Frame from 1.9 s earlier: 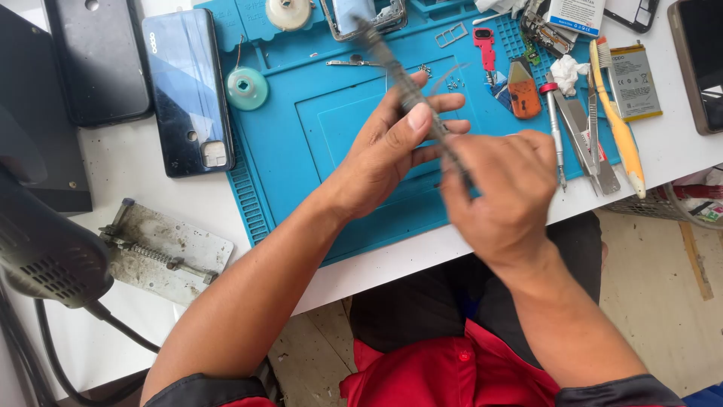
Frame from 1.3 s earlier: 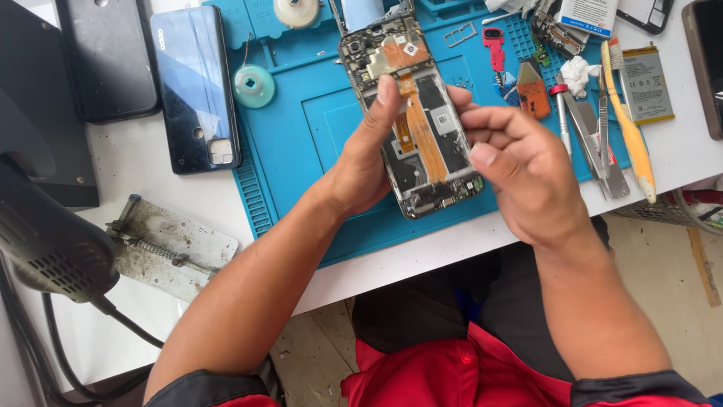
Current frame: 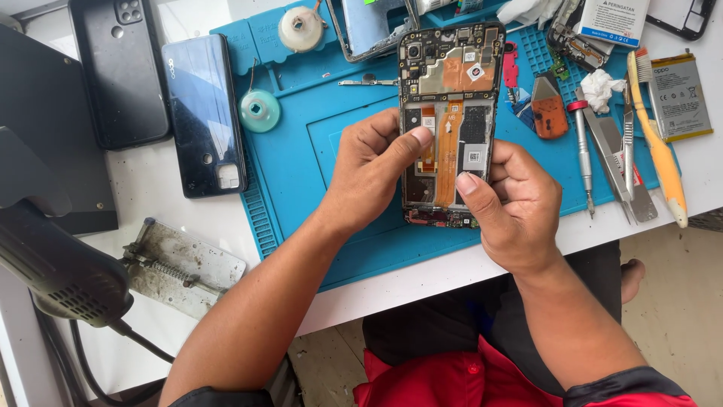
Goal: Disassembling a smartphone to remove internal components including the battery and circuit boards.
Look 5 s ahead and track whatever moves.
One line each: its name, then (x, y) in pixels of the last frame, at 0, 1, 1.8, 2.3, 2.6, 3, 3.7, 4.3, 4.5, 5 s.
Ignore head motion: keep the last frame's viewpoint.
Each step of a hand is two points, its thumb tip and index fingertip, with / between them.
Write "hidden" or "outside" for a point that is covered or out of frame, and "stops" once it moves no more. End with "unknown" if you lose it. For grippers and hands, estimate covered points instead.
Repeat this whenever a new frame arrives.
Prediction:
opened smartphone chassis: (448, 127) (430, 138) (430, 138) (432, 139) (431, 141) (429, 146) stops
small black phone speaker cover: (441, 217) (430, 222) (430, 222) (429, 224) (428, 227) stops
left hand: (425, 130)/(438, 131) (407, 112)/(433, 117) (409, 113)/(433, 126) (416, 110)/(436, 133) (414, 111)/(430, 133) (412, 109)/(420, 130) (419, 120)/(425, 130) (406, 131)/(412, 124) (411, 131)/(420, 124) (419, 126)/(423, 129)
right hand: (463, 178)/(461, 148) (449, 182)/(450, 161) (451, 183)/(450, 163) (451, 182)/(450, 163) (450, 185)/(448, 166) (445, 188)/(444, 169) stops

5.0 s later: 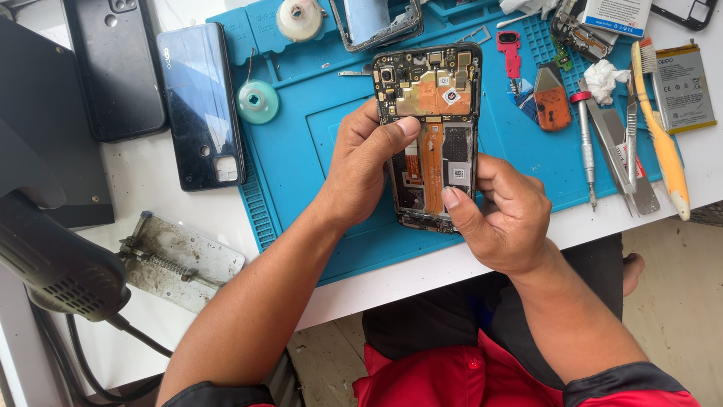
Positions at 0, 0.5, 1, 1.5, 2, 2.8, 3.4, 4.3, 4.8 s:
opened smartphone chassis: (429, 138) (428, 140) (428, 141) (433, 138) (463, 127) (436, 144) (487, 117) (458, 127) (427, 125)
small black phone speaker cover: (427, 223) (429, 226) (429, 225) (431, 227) (446, 222) (432, 231) (455, 214) (451, 223) (430, 216)
left hand: (422, 117)/(426, 119) (419, 117)/(427, 115) (419, 119)/(430, 113) (411, 111)/(427, 111) (443, 175)/(456, 138) (425, 138)/(415, 161) (347, 80)/(451, 94) (377, 100)/(461, 94) (378, 90)/(467, 98)
right hand: (449, 184)/(450, 163) (451, 183)/(450, 166) (448, 183)/(447, 164) (452, 183)/(450, 164) (476, 176)/(476, 155) (456, 192)/(459, 173) (494, 176)/(499, 150) (474, 176)/(470, 161) (484, 175)/(455, 137)

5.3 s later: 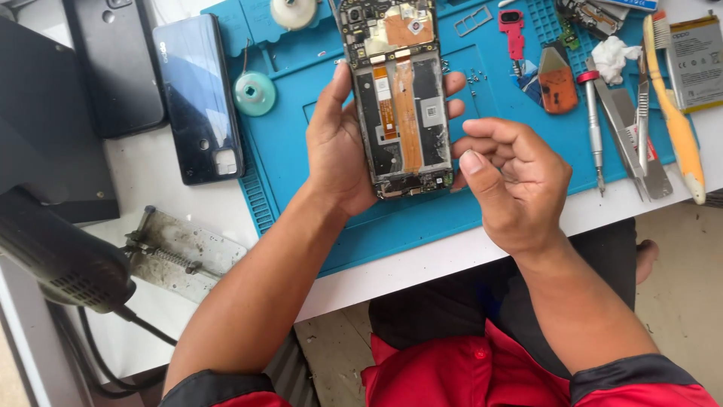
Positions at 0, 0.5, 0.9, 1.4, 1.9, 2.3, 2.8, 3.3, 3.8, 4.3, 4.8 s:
opened smartphone chassis: (399, 96) (404, 102) (402, 90) (404, 94) (401, 93) (407, 94) (397, 94) (396, 74) (401, 87) stops
white and yellow Oppo battery: (697, 64) (697, 64) (697, 64) (697, 64) outside outside (651, 8) (431, 108) (418, 112) stops
left hand: (344, 65)/(436, 58) (350, 67)/(435, 61) (354, 63)/(436, 58) (357, 65)/(435, 57) (358, 62)/(432, 57) (362, 64)/(437, 59) (344, 61)/(423, 49) (347, 70)/(424, 64) (328, 67)/(440, 62) (332, 67)/(440, 62) (335, 68)/(441, 63)
right hand: (469, 155)/(470, 125) (472, 151)/(478, 138) (488, 163)/(487, 144) (697, 72)/outside (682, 71)/outside outside (656, 56)/outside (450, 149)/(449, 117) (446, 149)/(446, 106) stops

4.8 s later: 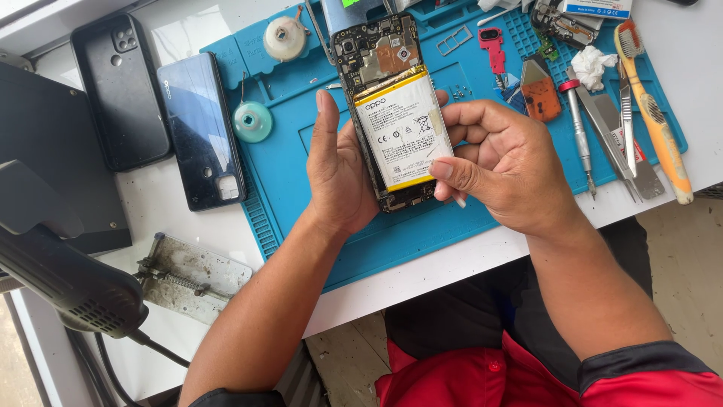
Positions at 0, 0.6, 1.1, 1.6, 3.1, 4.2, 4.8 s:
white and yellow Oppo battery: (404, 130) (409, 129) (404, 132) (387, 139) (441, 117) hidden (710, 75)
left hand: (322, 97)/(422, 85) (326, 97)/(422, 86) (332, 98)/(414, 92) (334, 97)/(417, 88) (341, 95)/(415, 78) (337, 97)/(413, 71) (339, 96)/(418, 76)
right hand: (434, 165)/(432, 121) (433, 167)/(431, 123) (433, 165)/(433, 123) (434, 165)/(435, 124) (478, 147)/(480, 112) outside (678, 70)/(679, 71)

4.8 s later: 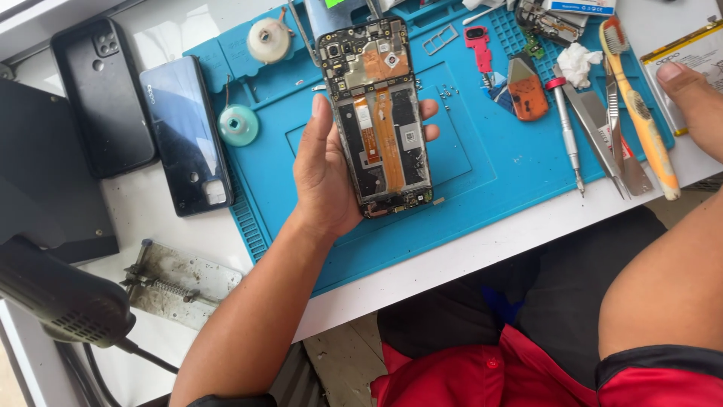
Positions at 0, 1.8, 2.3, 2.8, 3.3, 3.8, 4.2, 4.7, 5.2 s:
white and yellow Oppo battery: (691, 75) (680, 75) (672, 85) stops
left hand: (321, 102)/(402, 80) (377, 158)/(417, 111) (372, 152)/(412, 108) (361, 143)/(391, 84) (363, 141)/(394, 95) (369, 143)/(402, 98) (375, 141)/(408, 101) (377, 140)/(411, 103) (383, 141)/(424, 100)
right hand: (664, 67)/(665, 69) (647, 83)/(695, 56) unknown

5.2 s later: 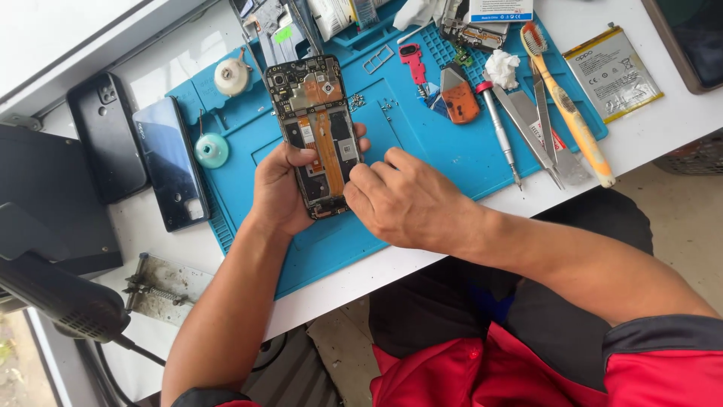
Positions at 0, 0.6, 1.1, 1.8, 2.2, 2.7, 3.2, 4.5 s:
small black phone speaker cover: (328, 208) (330, 206) (335, 203) (341, 201) (343, 208) stops
left hand: (313, 156)/(350, 117) (302, 146)/(351, 110) (299, 140)/(346, 112) (297, 134)/(344, 126) (297, 137)/(351, 131) (298, 138)/(349, 130) (299, 139)/(351, 132) (305, 140)/(360, 137)
right hand: (354, 191)/(351, 186) (359, 194)/(350, 195) (358, 186)/(355, 195) (377, 183)/(369, 195) (389, 190)/(375, 197) (389, 190)/(379, 201) (390, 196)/(383, 204) (385, 198)/(383, 203)

